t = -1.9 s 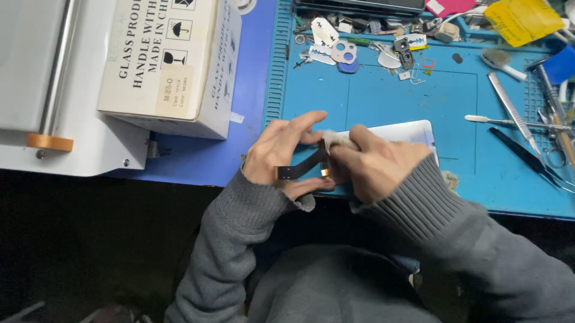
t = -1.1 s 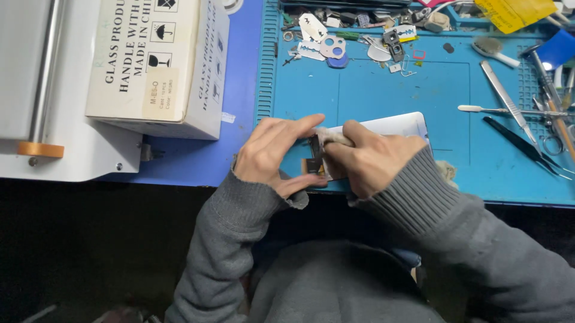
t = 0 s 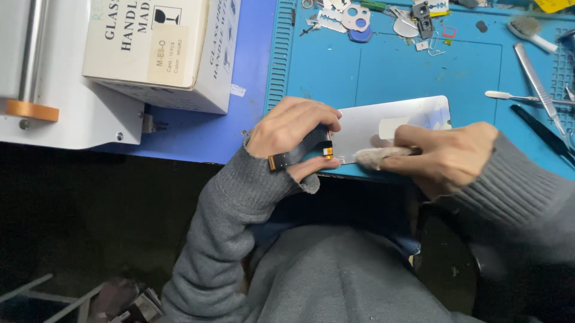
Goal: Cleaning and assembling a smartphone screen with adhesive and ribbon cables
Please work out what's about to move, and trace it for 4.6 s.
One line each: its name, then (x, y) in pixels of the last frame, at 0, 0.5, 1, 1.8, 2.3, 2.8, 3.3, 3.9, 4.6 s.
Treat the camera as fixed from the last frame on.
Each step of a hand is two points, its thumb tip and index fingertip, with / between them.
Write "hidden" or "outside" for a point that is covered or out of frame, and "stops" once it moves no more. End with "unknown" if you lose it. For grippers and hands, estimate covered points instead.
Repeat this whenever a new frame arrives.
beige cleaning cloth: (376, 158) (369, 155) (367, 153) (371, 158) (352, 155) (348, 139) (349, 129) (353, 157) (340, 116)
left hand: (345, 159)/(334, 132) (345, 161)/(334, 132) (343, 159)/(333, 134) (341, 159)/(332, 128) (342, 161)/(332, 131) (344, 161)/(333, 125) (343, 160)/(336, 110) (345, 155)/(332, 114) (344, 156)/(323, 114)
right hand: (414, 159)/(369, 158) (414, 161)/(360, 157) (416, 160)/(353, 155) (408, 163)/(357, 157) (375, 160)/(354, 162) (364, 156)/(349, 142) (359, 146)/(350, 146) (369, 174)/(357, 172) (346, 138)/(348, 135)

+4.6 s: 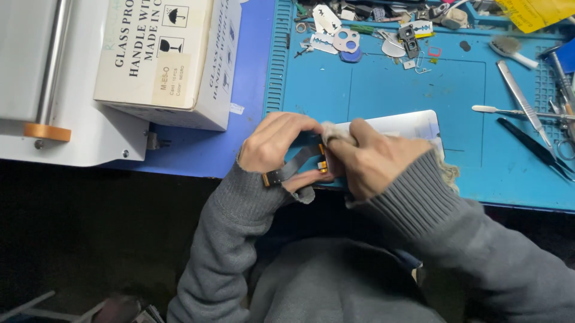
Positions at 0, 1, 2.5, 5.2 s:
beige cleaning cloth: (336, 133) (343, 168) (343, 169) outside
left hand: (339, 172)/(318, 133) (340, 173)/(323, 134) (337, 171)/(325, 132) (323, 169)/(314, 131)
right hand: (342, 153)/(344, 151) (355, 190)/(350, 180) (358, 187)/(349, 176) outside

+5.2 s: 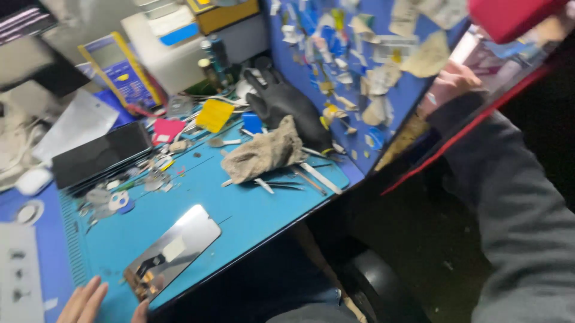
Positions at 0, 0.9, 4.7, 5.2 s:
left hand: (140, 305)/(102, 288) (141, 261)/(100, 250) (153, 259)/(122, 231) (139, 295)/(121, 255)
right hand: (394, 91)/(405, 90) (304, 118)/(306, 113) unknown

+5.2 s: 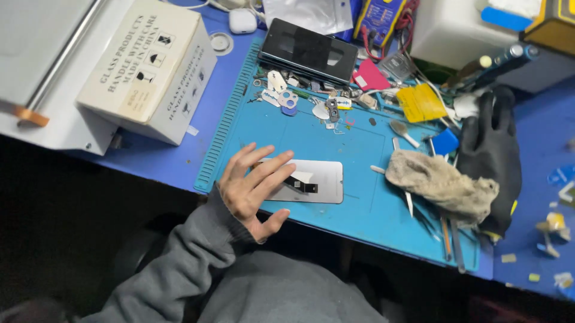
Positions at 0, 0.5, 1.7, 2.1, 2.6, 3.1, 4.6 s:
thin adhesive tape roll: hidden outside (372, 189) (362, 191) (367, 206) (368, 188) (360, 189)
left hand: (288, 210)/(293, 164) (251, 287)/(275, 286) (363, 208)/(386, 142) (361, 193)/(371, 145) (370, 244)/(378, 177) (358, 209)/(369, 188) (348, 176)/(347, 181)

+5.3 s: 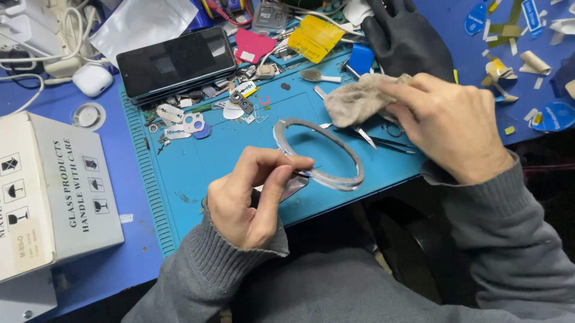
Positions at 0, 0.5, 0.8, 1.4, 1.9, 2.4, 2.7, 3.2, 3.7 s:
beige cleaning cloth: (364, 99) (377, 51) (385, 22) stops
thin adhesive tape roll: (319, 154) (317, 170) (317, 169) (310, 175) (307, 181) (317, 205) (326, 209) (348, 209) (342, 207)
small metal scissors: (393, 127) (393, 127) (393, 127) (382, 115) (422, 81) (441, 80) (393, 141) (390, 180) (374, 179)
left hand: (282, 168)/(292, 164) (289, 184)/(297, 181) (292, 182)/(298, 180) (287, 183)/(296, 177) (293, 184)/(300, 181) (300, 164)/(303, 173) (314, 160)/(311, 165) (345, 155)/(344, 161) (339, 152)/(339, 159)

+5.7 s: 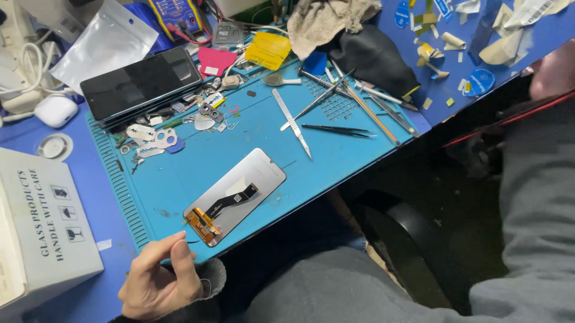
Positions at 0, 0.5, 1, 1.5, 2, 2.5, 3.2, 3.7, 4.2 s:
smartphone screen with ribbon cable: (234, 197) (234, 197) (234, 197) (234, 197) (234, 197) (234, 197) (228, 201) (216, 214) (220, 214)
small metal scissors: hidden hidden (458, 200) (350, 109) (350, 109) hidden hidden hidden hidden
short strip of adhesive tape: (191, 241) (199, 237) (198, 237) (210, 236) (265, 218) (267, 159) (229, 168) (208, 216) (197, 233)
left hand: (177, 235)/(178, 231) (192, 242)/(192, 238) (188, 242)/(189, 237) (220, 253)/(219, 245) (242, 231)/(257, 230) (192, 228)/(171, 217) (235, 228)/(200, 214) (200, 240)/(181, 235) (199, 254)/(186, 269)

